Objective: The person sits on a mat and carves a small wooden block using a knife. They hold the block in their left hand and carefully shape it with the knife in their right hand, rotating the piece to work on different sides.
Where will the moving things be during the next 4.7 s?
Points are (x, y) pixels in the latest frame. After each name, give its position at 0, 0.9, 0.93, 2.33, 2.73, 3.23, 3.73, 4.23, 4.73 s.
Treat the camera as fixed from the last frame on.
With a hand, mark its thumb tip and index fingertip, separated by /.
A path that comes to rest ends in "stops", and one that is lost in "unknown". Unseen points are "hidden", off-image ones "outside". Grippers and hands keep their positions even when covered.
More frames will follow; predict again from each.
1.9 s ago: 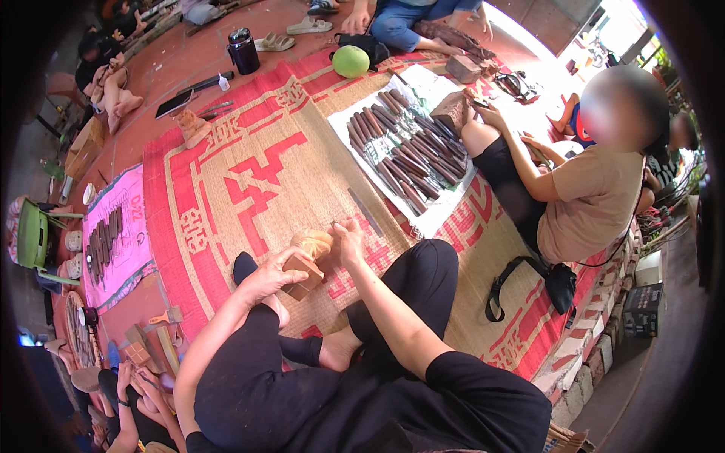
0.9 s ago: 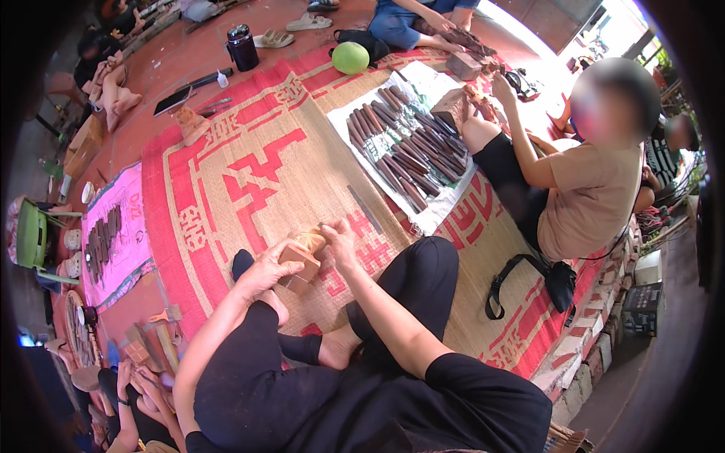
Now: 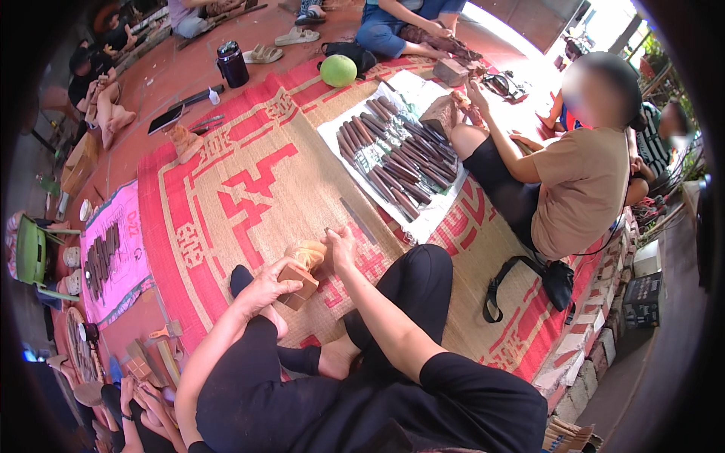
small carving knife: (328, 231) (314, 237) (316, 236) (328, 232) (313, 244) (316, 243) (312, 226) (303, 238) (296, 242)
right hand: (328, 232)/(330, 233) (317, 238)/(317, 238) (318, 236)/(319, 236) (325, 233)/(329, 235) (318, 241)/(321, 240) (316, 241)/(320, 242) (313, 225)/(318, 225) (305, 237)/(308, 238) (301, 242)/(303, 242)

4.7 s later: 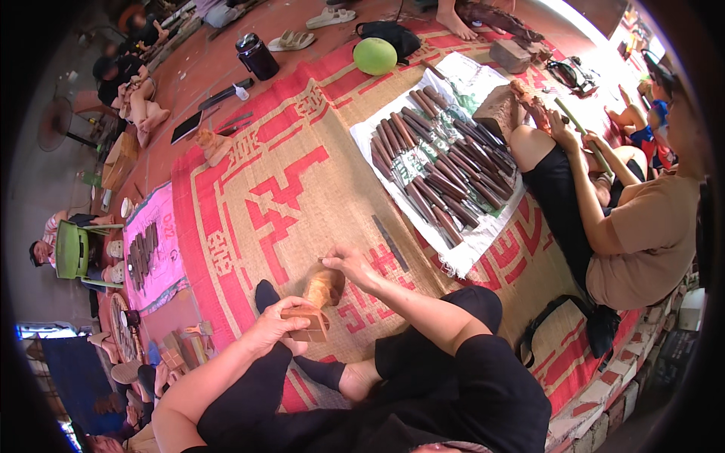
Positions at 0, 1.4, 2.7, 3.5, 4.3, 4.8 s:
carved wooden figurine with square base: (317, 301) (327, 300) (328, 294) (335, 298) (343, 297) (339, 302)
left hand: (311, 322)/(312, 306) (328, 333)/(335, 314) (333, 324)/(340, 307) (342, 326)/(350, 309) stops

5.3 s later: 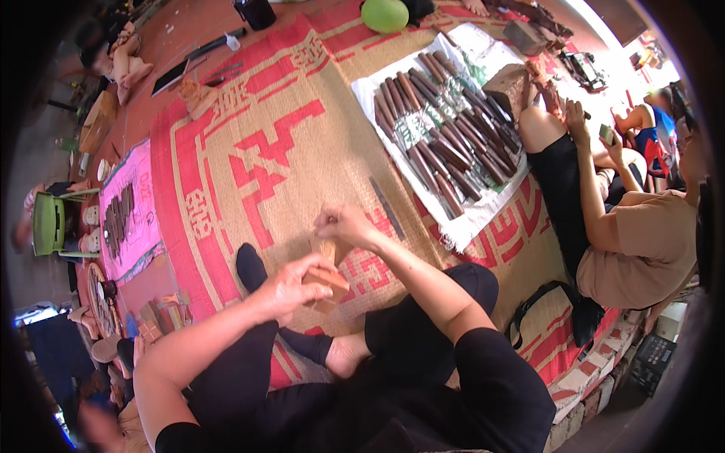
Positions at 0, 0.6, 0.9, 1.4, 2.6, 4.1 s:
small carving knife: (317, 232) (320, 225) (322, 231) (322, 221) (319, 222) (332, 209)
left hand: (329, 294)/(335, 277) (329, 303)/(335, 285) (327, 294)/(332, 277) (326, 297)/(330, 277) (319, 285)/(319, 267) (313, 284)/(313, 265)
right hand: (322, 230)/(324, 225) (321, 226)/(330, 219) (323, 226)/(331, 222) (326, 219)/(332, 219) (321, 223)/(331, 220) (332, 208)/(340, 208)

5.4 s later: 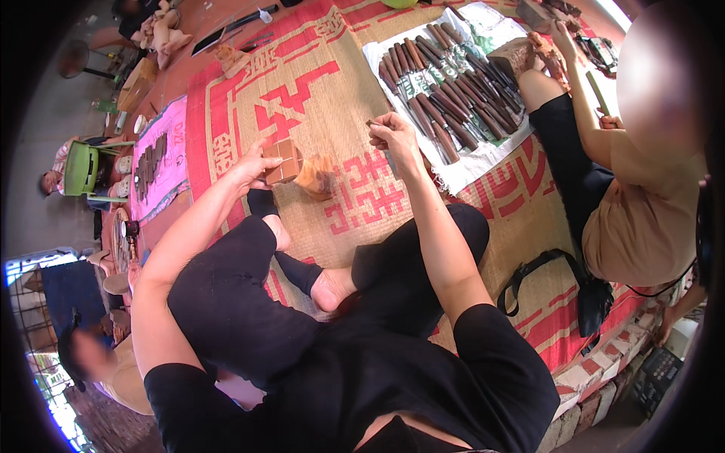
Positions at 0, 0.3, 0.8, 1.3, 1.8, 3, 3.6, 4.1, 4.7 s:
carved wooden figurine with square base: (301, 172) (308, 168) (308, 168) (308, 166) (303, 171) (304, 191) (316, 202) (324, 206) (344, 217)
small carving knife: (370, 123) (380, 125) (363, 132) (383, 137) (386, 179) (391, 197) (390, 195) (366, 194) (361, 211)
left hand: (281, 160)/(266, 139) (262, 150)/(261, 121) (240, 132)/(237, 136) (295, 165)/(284, 130) (311, 163)/(279, 127) (315, 206)/(278, 173) (325, 240)/(291, 196) (335, 248)/(309, 204) (349, 265)/(340, 234)
right hand: (374, 125)/(374, 126) (378, 131)/(379, 127) (368, 135)/(366, 133) (386, 139)/(385, 136) (390, 181)/(389, 175) (392, 200)/(392, 196) (392, 196)/(394, 195) (370, 194)/(373, 193) (364, 212)/(370, 212)

